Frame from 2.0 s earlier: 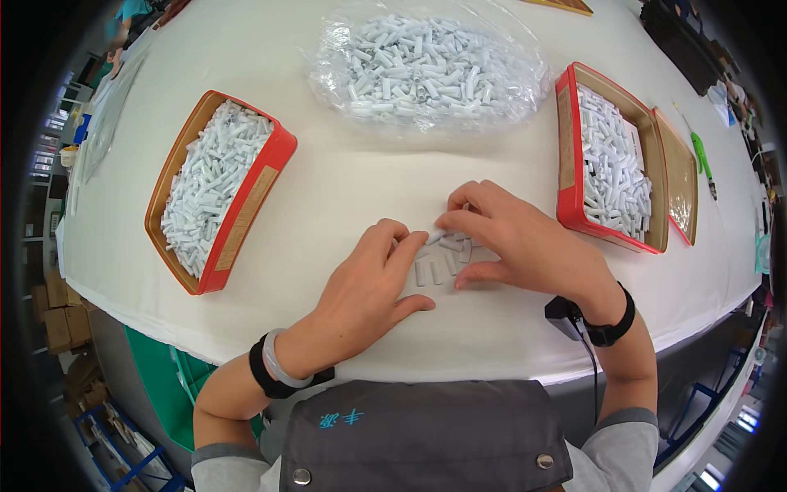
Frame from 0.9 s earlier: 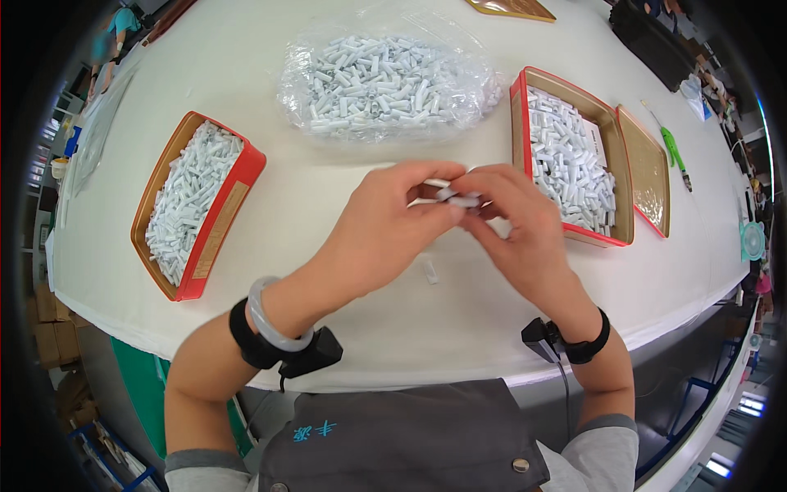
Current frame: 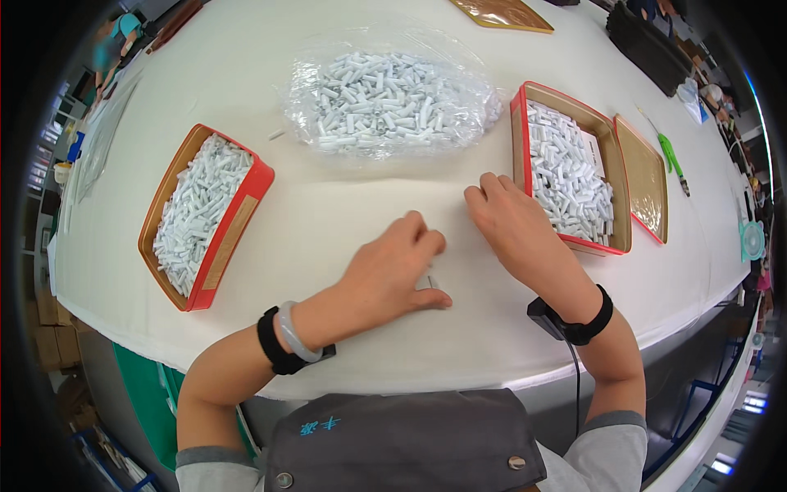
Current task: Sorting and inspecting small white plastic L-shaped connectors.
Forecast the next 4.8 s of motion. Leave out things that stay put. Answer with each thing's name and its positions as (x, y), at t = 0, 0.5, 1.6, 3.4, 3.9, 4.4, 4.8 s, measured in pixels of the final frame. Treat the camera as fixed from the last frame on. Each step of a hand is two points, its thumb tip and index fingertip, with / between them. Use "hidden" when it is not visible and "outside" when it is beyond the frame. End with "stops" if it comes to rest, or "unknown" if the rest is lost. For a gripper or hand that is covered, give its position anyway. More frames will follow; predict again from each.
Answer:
white plastic connector: hidden hidden hidden (201, 108) (172, 67) (632, 155) hidden
left hand: (441, 286)/(433, 252) (440, 275)/(441, 264) (281, 131)/(281, 120) (184, 119)/(181, 116) (176, 74)/(176, 73) (585, 129)/(567, 109) (375, 181)/(376, 154)
right hand: (495, 218)/(483, 209) (567, 180)/(559, 168) (475, 310)/(455, 301) (650, 206)/(648, 193) (612, 201)/(607, 189) (576, 167)/(599, 115) (591, 180)/(596, 157)

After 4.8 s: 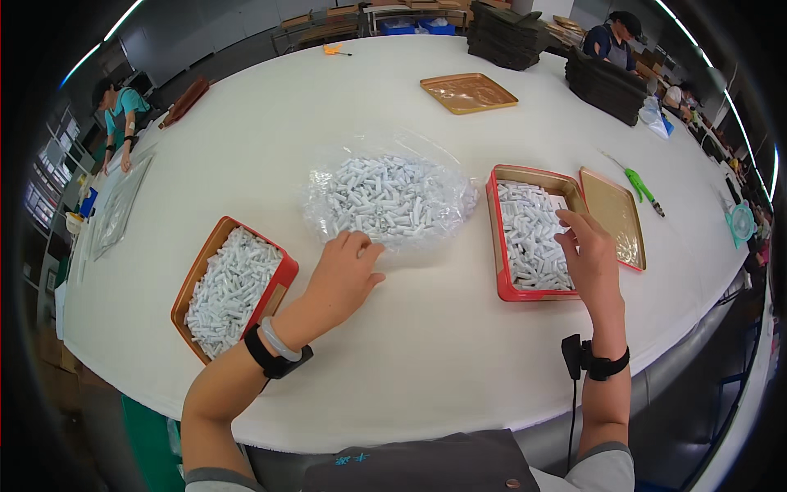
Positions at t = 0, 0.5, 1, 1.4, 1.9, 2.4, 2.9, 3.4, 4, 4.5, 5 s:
large handful of white connectors: hidden hidden (392, 182) (405, 218) (418, 247) (393, 294) stops
white plastic connector: hidden hidden hidden hidden hidden hidden hidden (236, 300) (361, 356) hidden hidden
left hand: (382, 266)/(381, 244) (378, 256)/(364, 206) (393, 210)/(382, 168) (390, 246)/(391, 198) (402, 272)/(401, 227) (346, 326)/(344, 290) (232, 317)/(227, 301) (236, 308)/(235, 301) (350, 363)/(350, 332) (268, 326)/(266, 318) (243, 316)/(239, 309)
right hand: (556, 235)/(556, 215) (421, 243)/(398, 189) (398, 203)/(390, 165) (412, 237)/(394, 196) (430, 264)/(405, 225) (441, 324)/(404, 261) (459, 297)/(447, 250) (459, 294)/(452, 258) (384, 382)/(356, 355) (588, 236)/(588, 220) (564, 246)/(559, 229)

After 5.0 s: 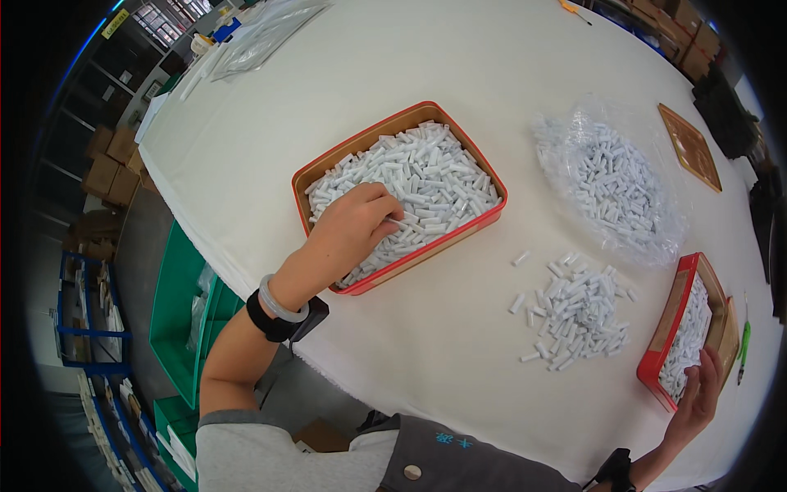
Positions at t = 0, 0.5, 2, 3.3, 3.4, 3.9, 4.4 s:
white plastic connector: (398, 223) (460, 289) hidden hidden hidden hidden hidden
left hand: (393, 227)/(395, 217) (440, 292)/(442, 283) (397, 242)/(408, 223) (518, 386)/(563, 343) (509, 392)/(556, 350) (528, 411)/(583, 368) (498, 413)/(556, 376)
right hand: (696, 370)/(703, 353) (652, 393)/(663, 361) (602, 363)/(625, 318) (590, 375)/(598, 351) (589, 381)/(596, 358) (584, 398)/(592, 390) (591, 390)/(600, 377)

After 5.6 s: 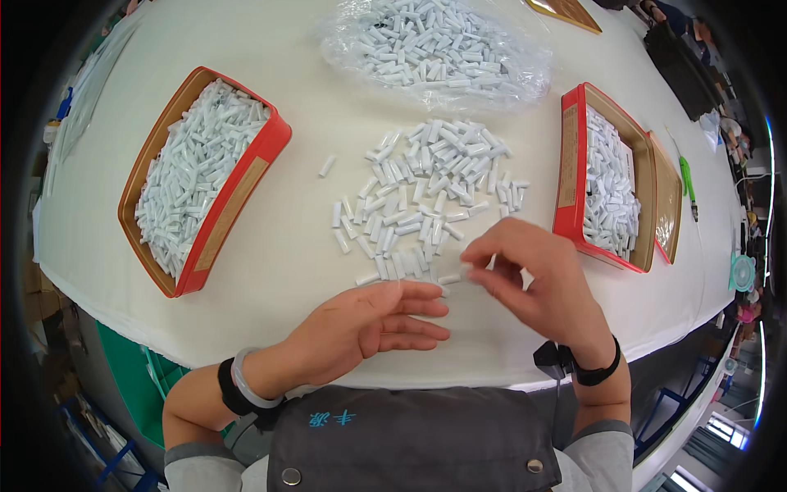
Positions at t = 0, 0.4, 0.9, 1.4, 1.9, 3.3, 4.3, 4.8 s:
small bunch of white connectors: hidden (395, 314) (419, 295) (364, 324) (384, 324) (348, 321) (363, 316) (353, 279)
left hand: (405, 291)/(441, 300) (386, 294)/(419, 304) (402, 268)/(443, 276) (379, 328)/(399, 321) (385, 311)/(413, 305) (350, 317)/(374, 297) (360, 309)/(383, 305) (344, 251)/(382, 260)
right hand: (480, 263)/(476, 245) (482, 257)/(480, 244) (466, 273)/(462, 259) (460, 269)/(462, 261) (418, 313)/(411, 294) (397, 280)/(392, 274) (425, 242)/(409, 222) (416, 233)/(410, 221)

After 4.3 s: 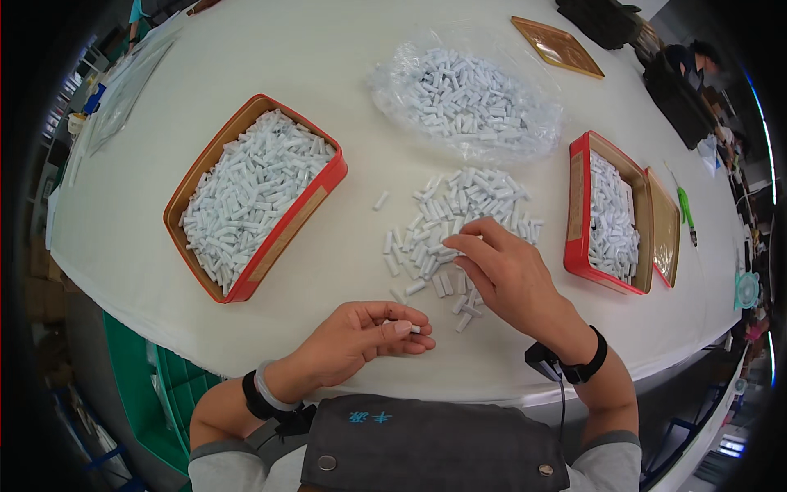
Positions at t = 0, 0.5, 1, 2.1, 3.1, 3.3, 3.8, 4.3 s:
small bunch of white connectors: (406, 327) (401, 293) (403, 304) (395, 299) (406, 312) (407, 318) (412, 331) (409, 303)
left hand: (405, 320)/(423, 320) (396, 268)/(426, 279) (391, 274)/(430, 289) (380, 266)/(423, 278) (398, 282)/(437, 297) (402, 288)/(437, 300) (411, 301)/(442, 316) (399, 272)/(437, 287)
right hand: (462, 266)/(451, 249) (455, 258)/(452, 248) (439, 243)/(433, 234) (427, 257)/(419, 244) (446, 250)/(434, 240) (445, 251)/(433, 244) (405, 276)/(399, 259) (456, 242)/(455, 244)

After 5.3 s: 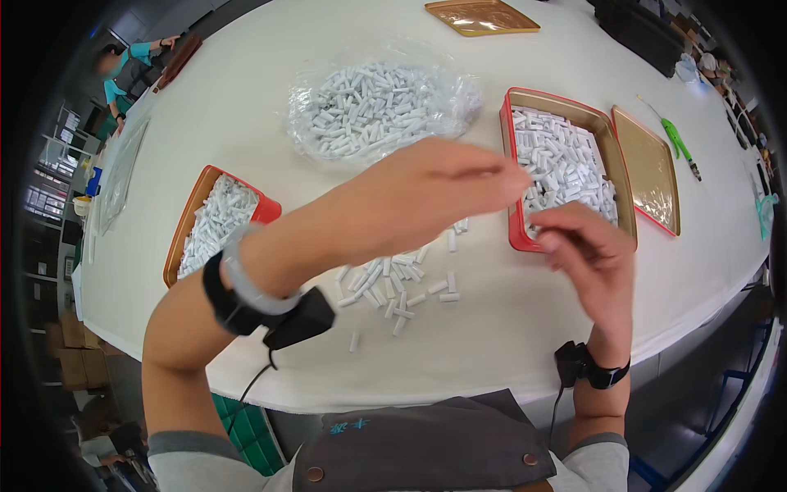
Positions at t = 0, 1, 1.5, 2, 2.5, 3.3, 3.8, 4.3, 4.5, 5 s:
large handful of white connectors: (393, 273) (392, 221) (387, 229) (388, 225) (385, 215) (387, 232) (375, 242) stops
white plastic connector: hidden hidden hidden hidden hidden hidden (430, 279) (437, 278) (394, 285) (377, 274)
left hand: (529, 195)/(533, 178) (399, 348)/(410, 270) (377, 364)/(392, 301) (384, 366)/(390, 283) (388, 335)/(404, 261) (373, 326)/(387, 260) (311, 325)/(315, 294) (346, 310)/(366, 295) (376, 299)/(390, 277) (376, 290)/(384, 263)
right hand: (546, 245)/(549, 205) (431, 293)/(417, 263) (433, 305)/(419, 282) (439, 276)/(430, 254) (435, 265)/(428, 239) (446, 258)/(438, 232) (446, 286)/(436, 271) (439, 286)/(441, 277) (400, 291)/(404, 290) (387, 283)/(381, 266)

